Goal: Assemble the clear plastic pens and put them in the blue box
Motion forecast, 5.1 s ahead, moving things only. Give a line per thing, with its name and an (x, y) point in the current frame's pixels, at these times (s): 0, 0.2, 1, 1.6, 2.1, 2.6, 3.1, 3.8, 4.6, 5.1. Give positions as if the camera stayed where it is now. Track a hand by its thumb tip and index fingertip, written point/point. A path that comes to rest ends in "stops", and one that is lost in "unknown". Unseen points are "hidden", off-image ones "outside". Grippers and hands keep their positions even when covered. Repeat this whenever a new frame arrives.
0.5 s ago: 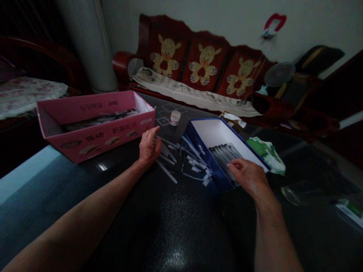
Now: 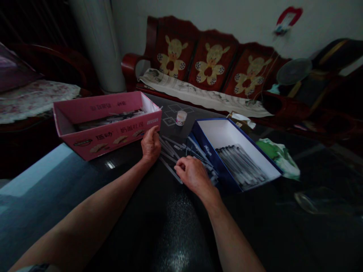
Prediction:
clear plastic pen barrel: (171, 170) (167, 168) (160, 148) (168, 140) (174, 146) (177, 148) (177, 150) (176, 148) (171, 145) (169, 145)
thin pen refill: hidden hidden (184, 160) (192, 159) (199, 146) (199, 148) (196, 148) hidden hidden hidden
left hand: (157, 133)/(159, 127) (158, 133)/(159, 127) (167, 131)/(170, 129) (172, 138)/(175, 135) (179, 147)/(180, 144) (181, 150)/(184, 146) (183, 153)/(184, 150) (181, 151)/(188, 143) (173, 146)/(179, 142) (173, 146)/(179, 142)
right hand: (178, 166)/(178, 168) (171, 171)/(172, 172) (183, 162)/(181, 163) (190, 151)/(189, 148) (197, 143)/(195, 143) (194, 146)/(191, 145) (190, 148)/(188, 147) (194, 146)/(192, 145) (204, 151)/(199, 149) (196, 152)/(194, 155)

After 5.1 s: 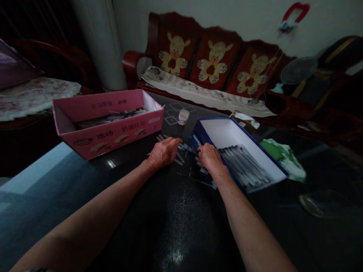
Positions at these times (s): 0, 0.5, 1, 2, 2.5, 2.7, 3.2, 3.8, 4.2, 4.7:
clear plastic pen barrel: (173, 146) (172, 146) (176, 147) (176, 149) (175, 148) (175, 148) (175, 148) (174, 148) (176, 148) (183, 134)
left hand: (175, 146)/(181, 142) (178, 146)/(182, 141) (180, 149)/(185, 145) (182, 150)/(183, 149) (183, 149)/(184, 148) (184, 150)/(186, 149) (184, 151)/(186, 150) (184, 152)/(186, 150) (184, 152)/(186, 151) (178, 140)/(177, 136)
right hand: (198, 153)/(197, 156) (206, 145)/(209, 143) (187, 147)/(185, 143) (186, 149)/(185, 147) (186, 148)/(186, 148) (190, 144)/(186, 152) (191, 146)/(189, 155) (188, 148)/(187, 155) (187, 147)/(186, 158) (195, 140)/(189, 147)

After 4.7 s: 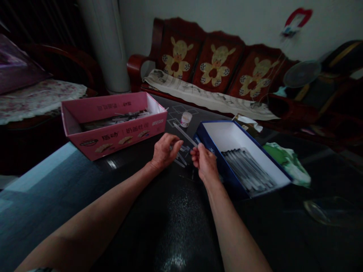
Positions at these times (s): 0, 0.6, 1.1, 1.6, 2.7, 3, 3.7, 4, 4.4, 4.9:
clear plastic pen barrel: (186, 136) (173, 141) (177, 141) (178, 144) (182, 152) (184, 152) (184, 151) (182, 149) (187, 149) (231, 138)
clear pen cap: hidden hidden hidden (201, 161) (191, 149) (190, 149) (189, 148) (190, 147) (198, 151) (246, 148)
left hand: (181, 142)/(180, 138) (176, 141)/(180, 137) (181, 142)/(184, 139) (183, 144)/(185, 143) (188, 152)/(188, 158) (188, 153)/(184, 162) (186, 153)/(184, 159) (185, 152)/(186, 155) (183, 150)/(184, 146) (178, 145)/(176, 129)
right hand: (197, 142)/(192, 150) (178, 159)/(175, 164) (208, 162)/(203, 163) (202, 165)/(201, 166) (193, 146)/(194, 144) (192, 146)/(191, 143) (191, 146)/(191, 144) (187, 147)/(188, 144) (192, 148)/(193, 146) (244, 149)/(239, 146)

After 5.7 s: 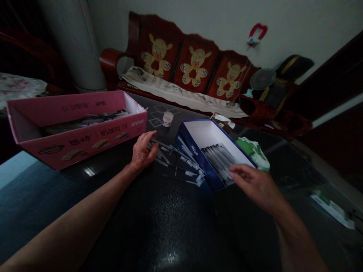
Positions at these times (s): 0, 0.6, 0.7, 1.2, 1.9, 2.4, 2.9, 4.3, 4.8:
clear plastic pen barrel: hidden hidden hidden (158, 157) (155, 146) (150, 140) (158, 147) (163, 150) (163, 147)
thin pen refill: hidden hidden hidden hidden hidden (177, 164) (176, 167) (176, 150) (178, 152)
left hand: (156, 144)/(157, 132) (155, 143)/(158, 134) (154, 143)/(157, 134) (146, 136)/(147, 134) (149, 135)/(152, 142) (154, 135)/(156, 134) (162, 147)/(162, 146) (166, 152)/(169, 150) (166, 150)/(170, 143)
right hand: (232, 174)/(228, 172) (199, 193)/(194, 194) (193, 180)/(188, 180) (178, 158)/(175, 157) (161, 156)/(161, 157) (187, 151)/(184, 152) (176, 167)/(174, 166) (176, 151)/(175, 149) (187, 139)/(191, 138)

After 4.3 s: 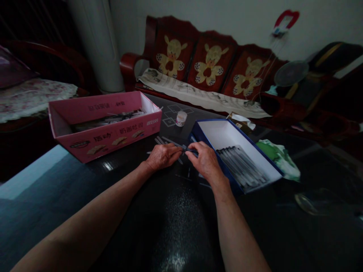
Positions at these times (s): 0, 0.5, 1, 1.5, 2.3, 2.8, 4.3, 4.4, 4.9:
left hand: (180, 152)/(182, 150) (180, 149)/(184, 143) (178, 150)/(185, 142) (177, 151)/(184, 145) (180, 151)/(182, 148) (182, 153)/(185, 149) stops
right hand: (189, 151)/(189, 149) (203, 139)/(206, 138) (186, 146)/(183, 145) (205, 165)/(200, 167) (207, 145)/(207, 143) (187, 151)/(185, 147) (187, 148)/(187, 160) stops

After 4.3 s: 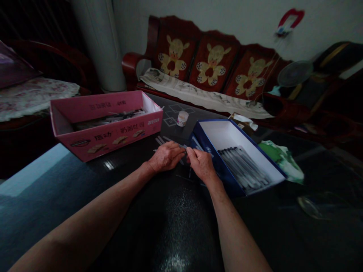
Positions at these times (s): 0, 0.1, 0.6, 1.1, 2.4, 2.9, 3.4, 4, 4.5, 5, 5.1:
clear plastic pen barrel: (177, 150) (177, 150) (176, 149) (177, 151) (171, 141) (175, 145) (180, 151) (182, 151) (181, 152) (184, 146) (183, 146)
clear pen cap: hidden hidden hidden hidden (202, 176) (196, 140) (190, 145) (188, 146) (187, 149) (198, 144) (195, 148)
left hand: (184, 154)/(186, 152) (184, 154)/(186, 151) (184, 155)/(186, 152) (184, 155)/(186, 154) (174, 141)/(179, 137) (177, 147)/(184, 142) (180, 152)/(187, 148) (180, 152)/(183, 158) (184, 153)/(185, 159) (177, 151)/(179, 150) (174, 148)/(176, 146)
right hand: (189, 148)/(188, 160) (189, 148)/(187, 157) (188, 149)/(187, 158) (184, 151)/(185, 160) (206, 176)/(201, 176) (199, 142)/(198, 139) (193, 143)/(193, 142) (190, 144)/(190, 144) (190, 145)/(191, 145) (197, 143)/(200, 139) (190, 148)/(190, 144)

